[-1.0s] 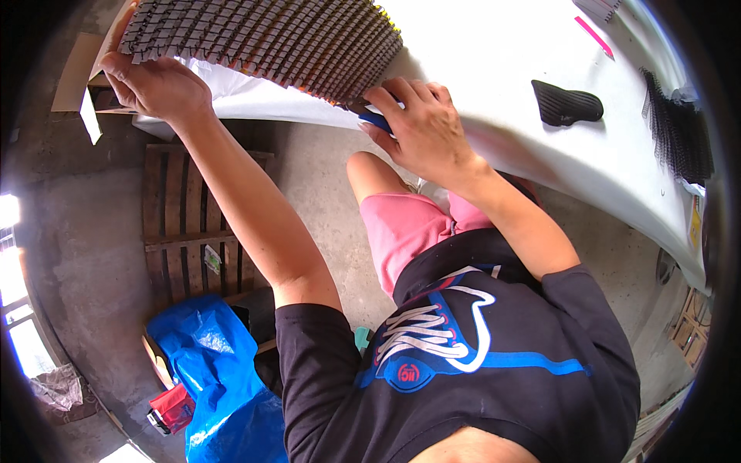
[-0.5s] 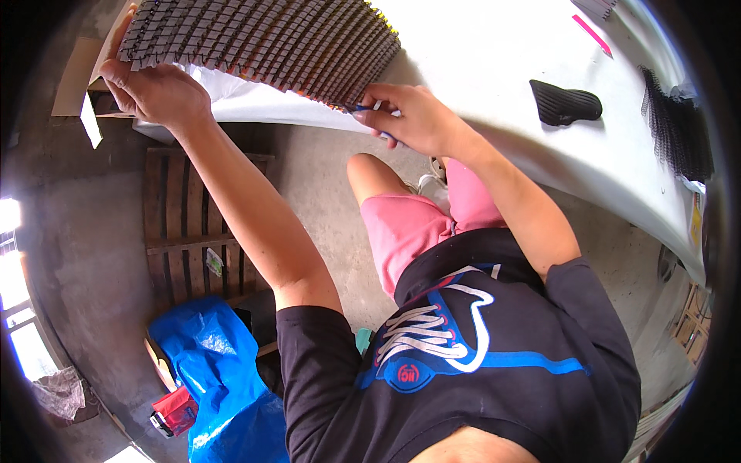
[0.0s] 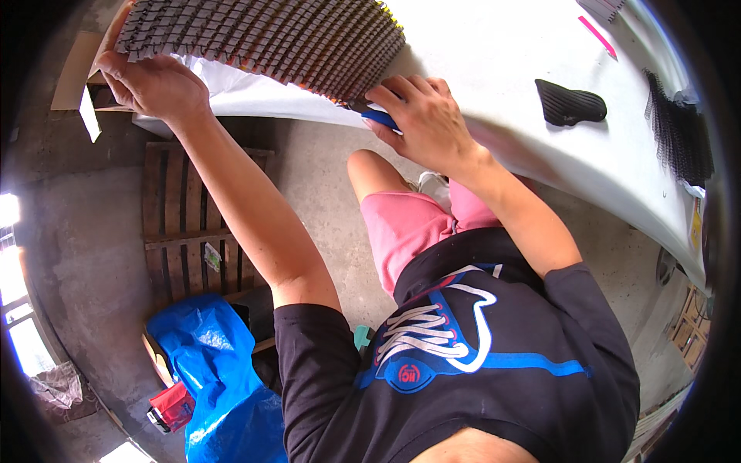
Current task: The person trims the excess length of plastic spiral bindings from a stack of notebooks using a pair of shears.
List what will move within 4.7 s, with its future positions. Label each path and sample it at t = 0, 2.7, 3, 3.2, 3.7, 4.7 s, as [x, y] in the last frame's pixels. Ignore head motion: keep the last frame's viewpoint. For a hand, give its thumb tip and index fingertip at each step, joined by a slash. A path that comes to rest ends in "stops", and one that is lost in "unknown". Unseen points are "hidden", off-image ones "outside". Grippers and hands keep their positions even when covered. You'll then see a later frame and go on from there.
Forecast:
stack of yellow and orange spiral notebooks: hidden hidden hidden hidden [300, 40] [277, 15]
blue-handled shears: [375, 116] [389, 117] [384, 119] [380, 119] [391, 105] [494, 66]
right hand: [375, 121]/[373, 97] [395, 125]/[394, 97] [388, 125]/[389, 99] [387, 125]/[384, 103] [387, 114]/[392, 101] outside

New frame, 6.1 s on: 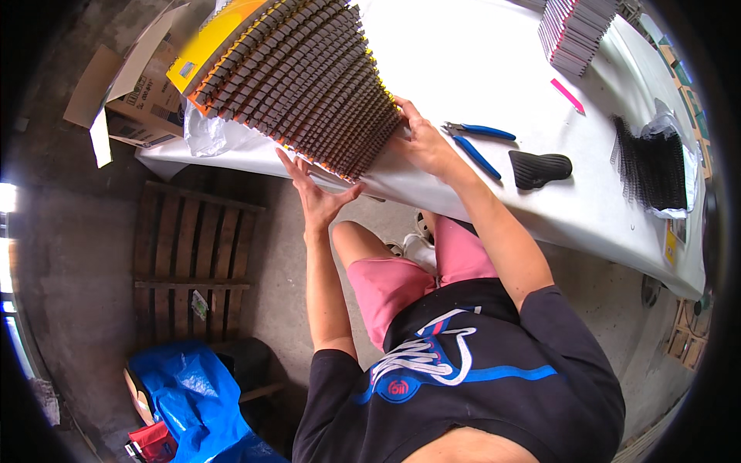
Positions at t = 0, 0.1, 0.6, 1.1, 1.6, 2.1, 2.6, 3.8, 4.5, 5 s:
stack of yellow and orange spiral notebooks: [301, 87] [298, 87] [299, 85] [299, 84] [298, 78] [310, 70] [322, 68] [347, 74] [321, 79] [305, 97]
left hand: [367, 188]/[277, 151] [372, 187]/[280, 153] [364, 184]/[273, 160] [360, 183]/[272, 158] [286, 181]/[257, 147] [293, 110]/[323, 106] [302, 145]/[310, 135] [346, 179]/[333, 178] [252, 188]/[261, 165] [248, 139]/[271, 112]
right hand: [388, 139]/[388, 99] [390, 142]/[389, 101] [390, 145]/[391, 99] [399, 146]/[395, 97] [383, 166]/[403, 112] [382, 120]/[371, 112] [367, 81]/[348, 93] [394, 143]/[375, 120] [403, 128]/[373, 89] [374, 67]/[345, 59]

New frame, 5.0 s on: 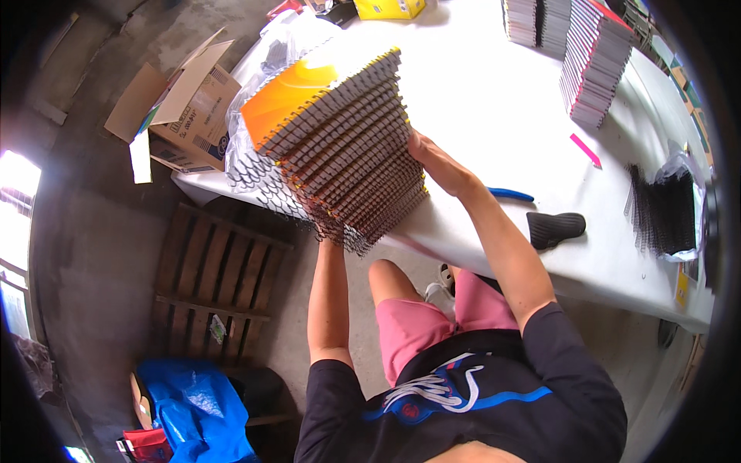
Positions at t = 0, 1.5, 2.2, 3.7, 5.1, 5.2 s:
stack of yellow and orange spiral notebooks: [342, 150] [331, 141] [336, 145] [340, 146] [328, 195] [328, 195]
left hand: [284, 186]/[307, 160] [265, 176]/[287, 145] [250, 170]/[270, 137] [216, 184]/[237, 145] [376, 242]/[357, 233] [368, 238]/[355, 234]
right hand: [409, 133]/[381, 118] [365, 267]/[372, 268] [469, 90]/[421, 95] [364, 61]/[320, 75] [501, 225]/[520, 181] [484, 224]/[502, 183]

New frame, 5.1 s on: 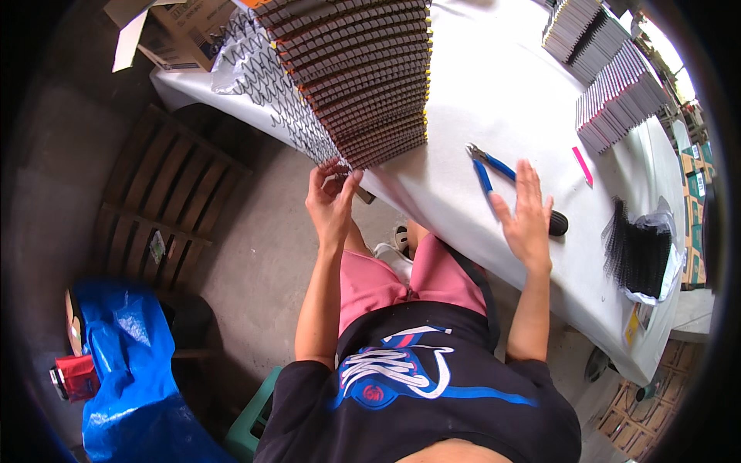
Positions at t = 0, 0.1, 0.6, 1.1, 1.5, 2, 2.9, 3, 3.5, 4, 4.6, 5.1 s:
blue-handled shears: [487, 167] [487, 167] [493, 160] [400, 198] [383, 189] [382, 186] [381, 187] [384, 185] [387, 189] [384, 191] [390, 192] [377, 187]
left hand: [359, 176]/[340, 161] [352, 168]/[339, 162] [345, 167]/[344, 160] [349, 167]/[343, 163] [344, 174]/[345, 170] stops
right hand: [490, 198]/[519, 166] [472, 192]/[501, 160] [492, 169]/[508, 147] [411, 214]/[409, 183] [393, 201]/[392, 176] [399, 192]/[398, 179] [391, 196]/[397, 181] [393, 196]/[399, 181] [392, 202]/[398, 176] [378, 199]/[393, 198] [385, 205]/[400, 179] [376, 197]/[388, 177]

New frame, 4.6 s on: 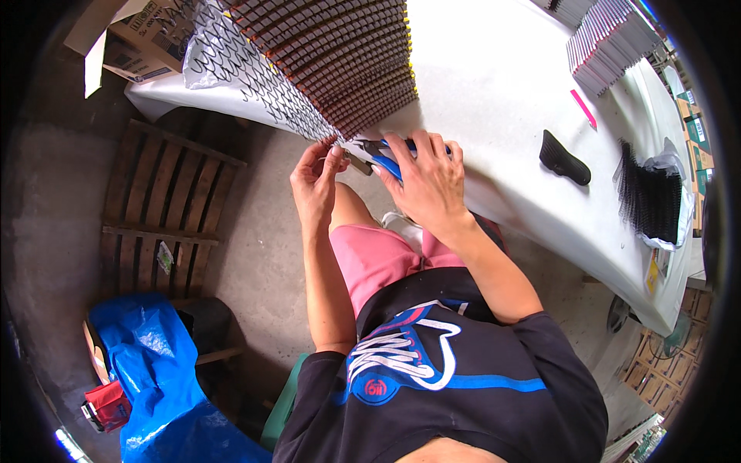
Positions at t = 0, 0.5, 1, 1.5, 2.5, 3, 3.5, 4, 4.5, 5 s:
blue-handled shears: [384, 155] [370, 152] [383, 147] [372, 148] [370, 143] [371, 138] [363, 139] [372, 135] [364, 136] [362, 131]
bunch of black spiral offcuts: hidden hidden [335, 168] hidden hidden [314, 158] [302, 149] [303, 158] stops
left hand: [337, 148]/[335, 138] [334, 149]/[333, 140] [301, 157]/[325, 145] [317, 140]/[325, 133] [318, 142]/[328, 135] [296, 140]/[308, 128] [313, 126]/[314, 123] [314, 134]/[314, 126] [315, 131]/[315, 123] [315, 133]/[312, 119]
right hand: [382, 170]/[393, 141] [371, 163]/[380, 141] [380, 158]/[391, 132] [365, 158]/[381, 135] [375, 152]/[381, 134] [374, 149]/[378, 120] [371, 148]/[375, 128] [374, 146]/[380, 119] [365, 148]/[371, 127] [362, 142]/[369, 115]

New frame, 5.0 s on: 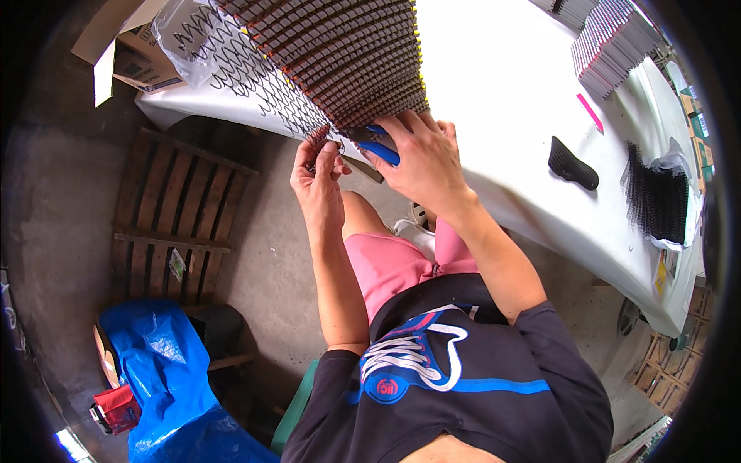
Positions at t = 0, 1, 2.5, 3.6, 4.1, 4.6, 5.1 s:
blue-handled shears: [375, 142] [365, 141] [377, 135] [374, 127] [366, 132] [371, 124] [362, 124]
bunch of black spiral offcuts: [314, 167] [323, 161] [302, 156] [301, 154] [297, 150] stops
left hand: [329, 144]/[325, 131] [313, 140]/[316, 132] [313, 138]/[309, 121] [310, 135]/[305, 117] [306, 127]/[301, 113] stops
right hand: [375, 153]/[381, 126] [375, 149]/[372, 124] [383, 146]/[380, 110] [374, 141]/[378, 107] [372, 140]/[374, 116] [380, 137]/[378, 102] [366, 136]/[371, 108]

